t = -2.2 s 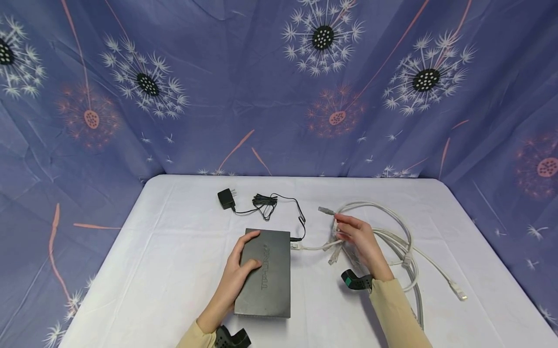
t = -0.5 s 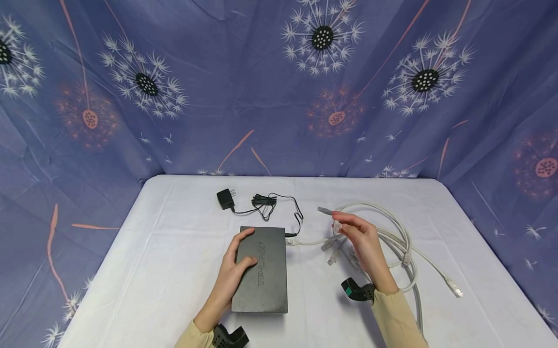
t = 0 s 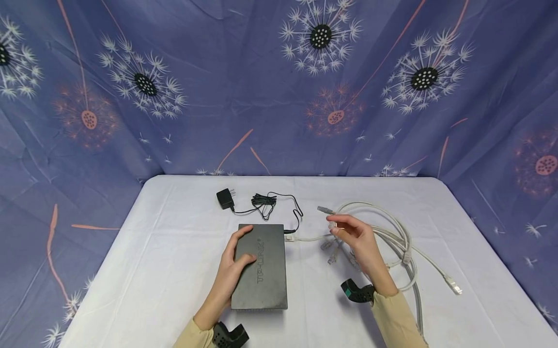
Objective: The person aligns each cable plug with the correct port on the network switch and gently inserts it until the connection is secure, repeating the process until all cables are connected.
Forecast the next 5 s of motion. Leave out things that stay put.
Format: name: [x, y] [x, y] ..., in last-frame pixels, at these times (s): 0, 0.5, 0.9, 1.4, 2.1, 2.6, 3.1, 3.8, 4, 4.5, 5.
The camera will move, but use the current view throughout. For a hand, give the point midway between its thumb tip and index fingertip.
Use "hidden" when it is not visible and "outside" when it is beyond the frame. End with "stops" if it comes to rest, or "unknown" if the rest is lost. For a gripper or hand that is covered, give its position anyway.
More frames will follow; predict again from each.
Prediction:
light gray ethernet cable: [379, 230] [375, 228] [372, 227] [369, 226] [364, 225] stops
right hand: [335, 225] [329, 230] [324, 230] [318, 234] [310, 242] [305, 240] stops

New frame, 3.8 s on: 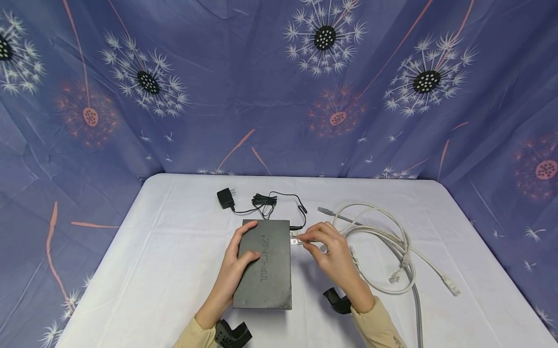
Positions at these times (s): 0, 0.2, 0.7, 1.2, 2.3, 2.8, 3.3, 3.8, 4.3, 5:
dark gray network switch: [264, 264] [265, 264] [265, 264] [265, 263] [262, 258] [263, 257] [262, 255] [259, 253] stops
left hand: [261, 238] [262, 238] [264, 238] [263, 237] [260, 232] [260, 231] [258, 231] [255, 230] stops
right hand: [306, 243] [304, 244] [306, 245] [305, 245] [299, 237] [300, 236] [304, 237] [319, 238] [338, 241] [351, 250]

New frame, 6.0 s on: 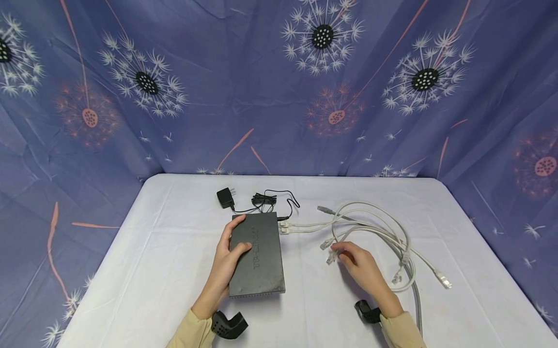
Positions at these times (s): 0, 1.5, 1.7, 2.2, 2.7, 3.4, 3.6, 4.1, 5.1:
short gray ethernet cable: [371, 230] [374, 232] [374, 233] [365, 240] [370, 246] [366, 249] [363, 249] [355, 245] [349, 244]
right hand: [341, 253] [349, 250] [348, 248] [337, 246] [328, 243] [317, 244] [314, 244] [306, 243] [300, 244]

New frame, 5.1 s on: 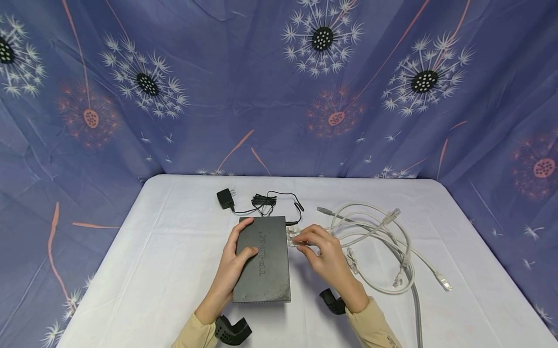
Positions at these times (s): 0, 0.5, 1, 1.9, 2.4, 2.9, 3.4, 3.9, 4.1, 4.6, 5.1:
short gray ethernet cable: [348, 245] [349, 244] [346, 244] [340, 238] [336, 232] [333, 236] stops
right hand: [300, 245] [302, 246] [300, 246] [297, 241] [306, 239] [327, 243] [348, 249] [360, 252] [362, 254] [362, 259] [359, 263]

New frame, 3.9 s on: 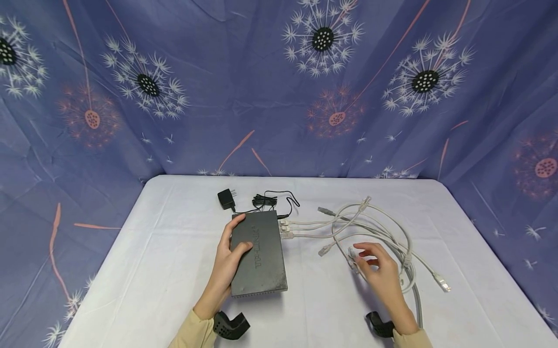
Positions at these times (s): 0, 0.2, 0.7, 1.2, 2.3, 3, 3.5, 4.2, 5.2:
looped white ethernet cable: [403, 229] [403, 229] [403, 229] [403, 231] [401, 231] [400, 231] [399, 232] [395, 236] [392, 237]
right hand: [361, 252] [363, 254] [363, 259] [360, 263] [367, 258] [366, 255] [360, 254] [344, 253] [323, 253]

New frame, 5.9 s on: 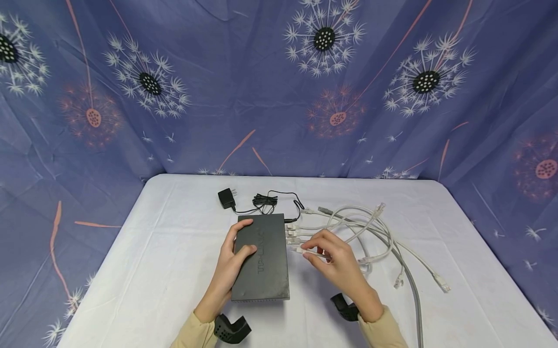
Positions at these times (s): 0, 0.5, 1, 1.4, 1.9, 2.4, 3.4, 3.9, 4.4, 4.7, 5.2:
right hand: [309, 254] [305, 253] [303, 253] [300, 252] [297, 253] [293, 253] [318, 246] [342, 246] [364, 248] [369, 253] [369, 257]

